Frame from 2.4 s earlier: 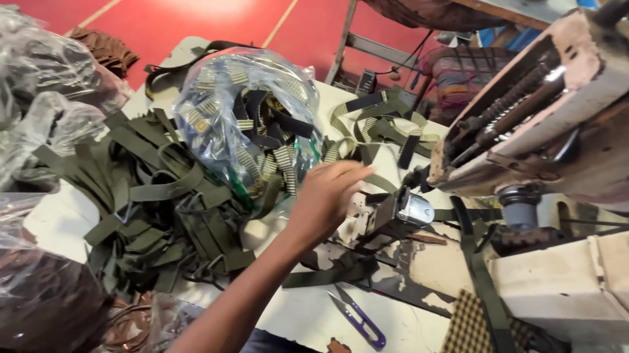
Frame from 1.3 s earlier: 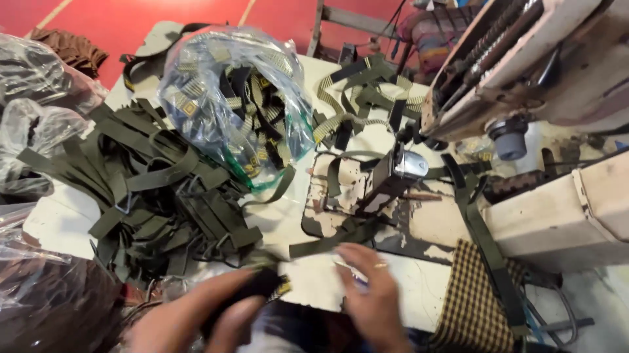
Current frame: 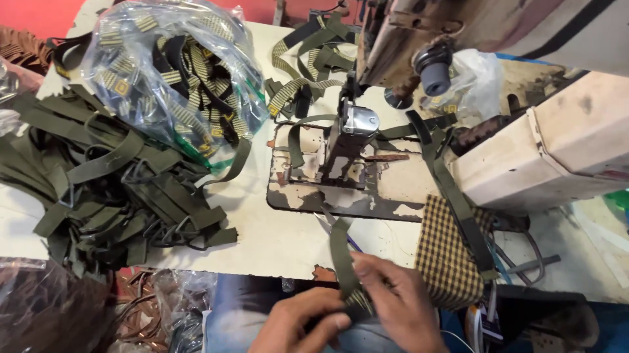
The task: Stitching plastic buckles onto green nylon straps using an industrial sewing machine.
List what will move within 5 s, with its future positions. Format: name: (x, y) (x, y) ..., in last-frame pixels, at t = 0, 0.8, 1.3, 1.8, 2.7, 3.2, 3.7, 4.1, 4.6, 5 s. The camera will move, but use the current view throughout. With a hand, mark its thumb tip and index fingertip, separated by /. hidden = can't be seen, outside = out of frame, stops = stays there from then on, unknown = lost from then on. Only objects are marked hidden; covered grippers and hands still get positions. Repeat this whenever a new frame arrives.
green nylon strap with buckle: (343, 260) (370, 284) (387, 291) (356, 311) (348, 324) (347, 321) (357, 328) (355, 334) (349, 320) (356, 315)
black and yellow striped strap: (356, 305) (363, 305) (365, 314) (341, 276) (357, 298) (359, 298) (361, 311) (360, 312) (354, 301) (357, 295)
left hand: (341, 327)/(346, 317) (347, 314)/(350, 320) (347, 321)/(350, 321) (329, 285)/(340, 270) (346, 296)/(355, 294) (348, 300)/(351, 290) (357, 309)/(350, 298) (349, 312)/(353, 301) (344, 306)/(347, 293) (348, 303)/(353, 287)
right hand: (361, 269)/(348, 259) (376, 328)/(378, 305) (417, 284)/(414, 275) (377, 319)/(371, 292) (375, 306)/(361, 285) (367, 307)/(355, 287) (366, 310)/(360, 298) (366, 314)/(370, 298) (360, 313)/(366, 287) (368, 310)/(370, 274)

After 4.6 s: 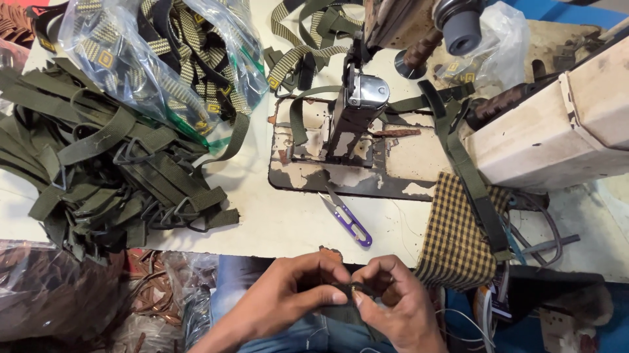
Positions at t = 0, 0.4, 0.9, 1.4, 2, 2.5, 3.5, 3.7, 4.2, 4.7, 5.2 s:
purple thread snips: (347, 219) (347, 219) (347, 219) (347, 219) (347, 219) (347, 219) (347, 219) (347, 219) (329, 228) (347, 240) (286, 146)
green nylon strap with buckle: (346, 313) (353, 306) (355, 306) (355, 281) (306, 114) (302, 98) (332, 77) (341, 108) (326, 103) stops
black and yellow striped strap: (352, 292) (355, 285) (359, 284) (359, 253) (315, 65) (312, 54) (290, 70) (300, 93) (270, 119) stops
striped strap joined to green strap: (297, 57) (297, 57) (297, 57) (297, 57) (297, 57) (297, 57) (297, 57) (297, 57) (310, 109) (308, 85) (308, 88)
left hand: (340, 300)/(344, 287) (345, 297)/(350, 280) (345, 285)/(351, 275) (341, 260)/(343, 258) (321, 90)/(321, 109) (316, 79)/(321, 95) (312, 103)/(324, 87) (321, 118)/(328, 93) (290, 113)/(284, 87) (265, 93)/(267, 85) (265, 96)/(268, 88)
right hand: (358, 302)/(364, 276) (366, 300)/(368, 262) (369, 297)/(370, 248) (367, 273)/(374, 227) (351, 109)/(348, 86) (348, 93)/(349, 76) (397, 114)/(406, 96) (396, 194)/(392, 190) (331, 244)/(340, 234) (339, 250)/(333, 261) (306, 133)/(276, 153)

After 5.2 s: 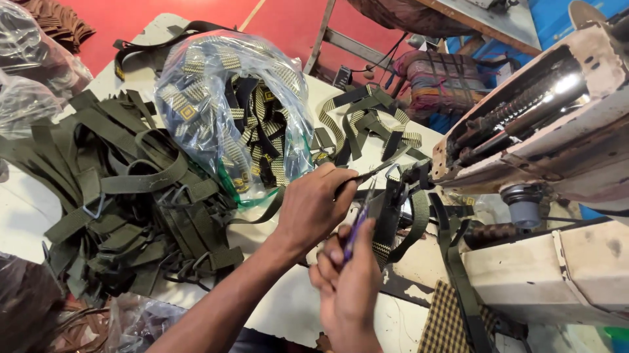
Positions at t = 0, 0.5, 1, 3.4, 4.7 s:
purple thread snips: (356, 230) (363, 198) (331, 293) (339, 278) (339, 278)
green nylon strap with buckle: (419, 218) (419, 218) (419, 218) (385, 200) (412, 229)
black and yellow striped strap: (385, 221) (385, 221) (385, 221) (413, 206) (389, 181)
striped strap joined to green strap: (366, 175) (344, 156) (405, 71) (365, 110) (365, 110)
left hand: (351, 185)/(352, 178) (331, 170)/(327, 169) (402, 118)/(393, 100) (393, 234)/(388, 201) (394, 203)/(395, 184)
right hand: (376, 224)/(343, 233) (377, 204)/(350, 214) (329, 305)/(332, 297) (552, 310)/(554, 295) (450, 201)/(448, 192)

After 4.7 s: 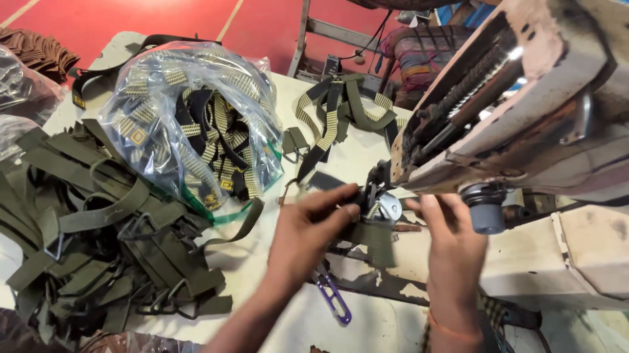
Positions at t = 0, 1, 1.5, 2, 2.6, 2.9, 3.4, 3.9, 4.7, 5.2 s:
green nylon strap with buckle: (371, 238) (396, 216) (305, 188) (316, 199) stops
black and yellow striped strap: (339, 189) (380, 189) (339, 168) (317, 178) stops
black and yellow striped strap: hidden hidden hidden hidden (230, 148) (238, 169) (251, 212) (284, 292) outside (187, 337)
left hand: (358, 209)/(360, 187) (374, 195)/(383, 175) (352, 164)/(352, 151) (234, 273)/(236, 257) (218, 146)/(210, 105) (214, 127)/(208, 117) (228, 136)/(208, 143) (242, 138)/(220, 140) outside (181, 352)/(183, 335)

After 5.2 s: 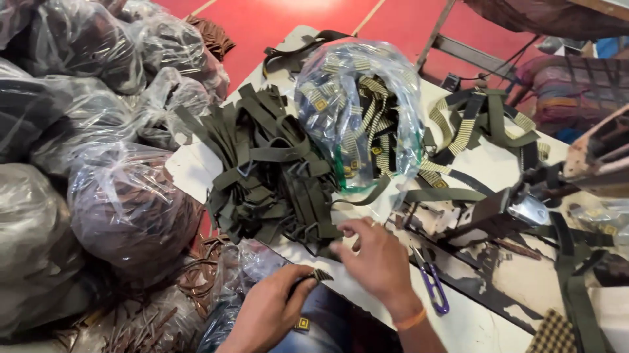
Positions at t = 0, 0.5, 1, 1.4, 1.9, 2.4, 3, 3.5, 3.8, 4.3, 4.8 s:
black and yellow striped strap: (314, 277) (325, 262) (401, 303) (401, 302) outside outside outside outside outside outside outside
green nylon strap with buckle: (371, 197) (377, 231) (403, 310) (449, 340) outside outside outside outside outside outside outside
dark label with yellow lettering: hidden hidden hidden (386, 280) (363, 270) stops
left hand: (310, 287)/(311, 275) (318, 271)/(318, 258) (397, 308)/(391, 302) (392, 306)/(386, 301) outside outside outside outside outside outside outside
right hand: (334, 245)/(342, 227) (369, 292)/(375, 276) outside/(455, 331) outside outside outside outside outside outside outside outside

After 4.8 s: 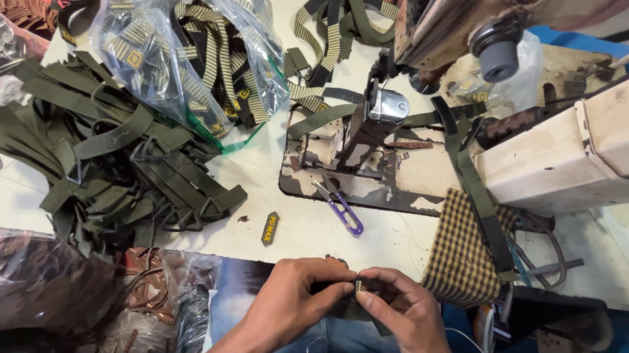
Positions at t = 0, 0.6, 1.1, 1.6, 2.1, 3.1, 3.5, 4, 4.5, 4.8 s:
purple thread snips: (340, 208) (340, 208) (340, 208) (340, 208) (340, 208) (343, 224) (348, 234) (309, 153) (302, 234) (305, 232)
green nylon strap with buckle: (319, 120) (319, 120) (319, 120) (319, 120) (319, 120) (325, 94) (320, 69) (287, 49) outside outside
black and yellow striped strap: (319, 93) (319, 93) (319, 93) (319, 93) (319, 93) (308, 96) (296, 99) (266, 83) outside outside
black and yellow striped strap: (358, 287) (361, 162) (355, 86) (350, 78) (313, 124) (316, 159) stops
green nylon strap with buckle: (354, 309) (336, 194) (336, 120) (332, 108) (359, 95) (356, 120) stops
left hand: (343, 292)/(355, 285) (347, 166)/(348, 174) (345, 99)/(343, 118) (344, 85)/(340, 108) (325, 117)/(340, 112) (313, 112)/(314, 108) (287, 105)/(287, 90) (267, 104)/(265, 89) (260, 13)/(272, 21) (345, 34)/(347, 12)
right hand: (366, 301)/(363, 278) (375, 193)/(377, 161) (373, 122)/(372, 100) (373, 108)/(374, 91) (391, 100)/(400, 86) (342, 235)/(346, 223) (369, 238)/(347, 247) (325, 147)/(297, 160) (316, 210)/(289, 223) (297, 254)/(306, 234)

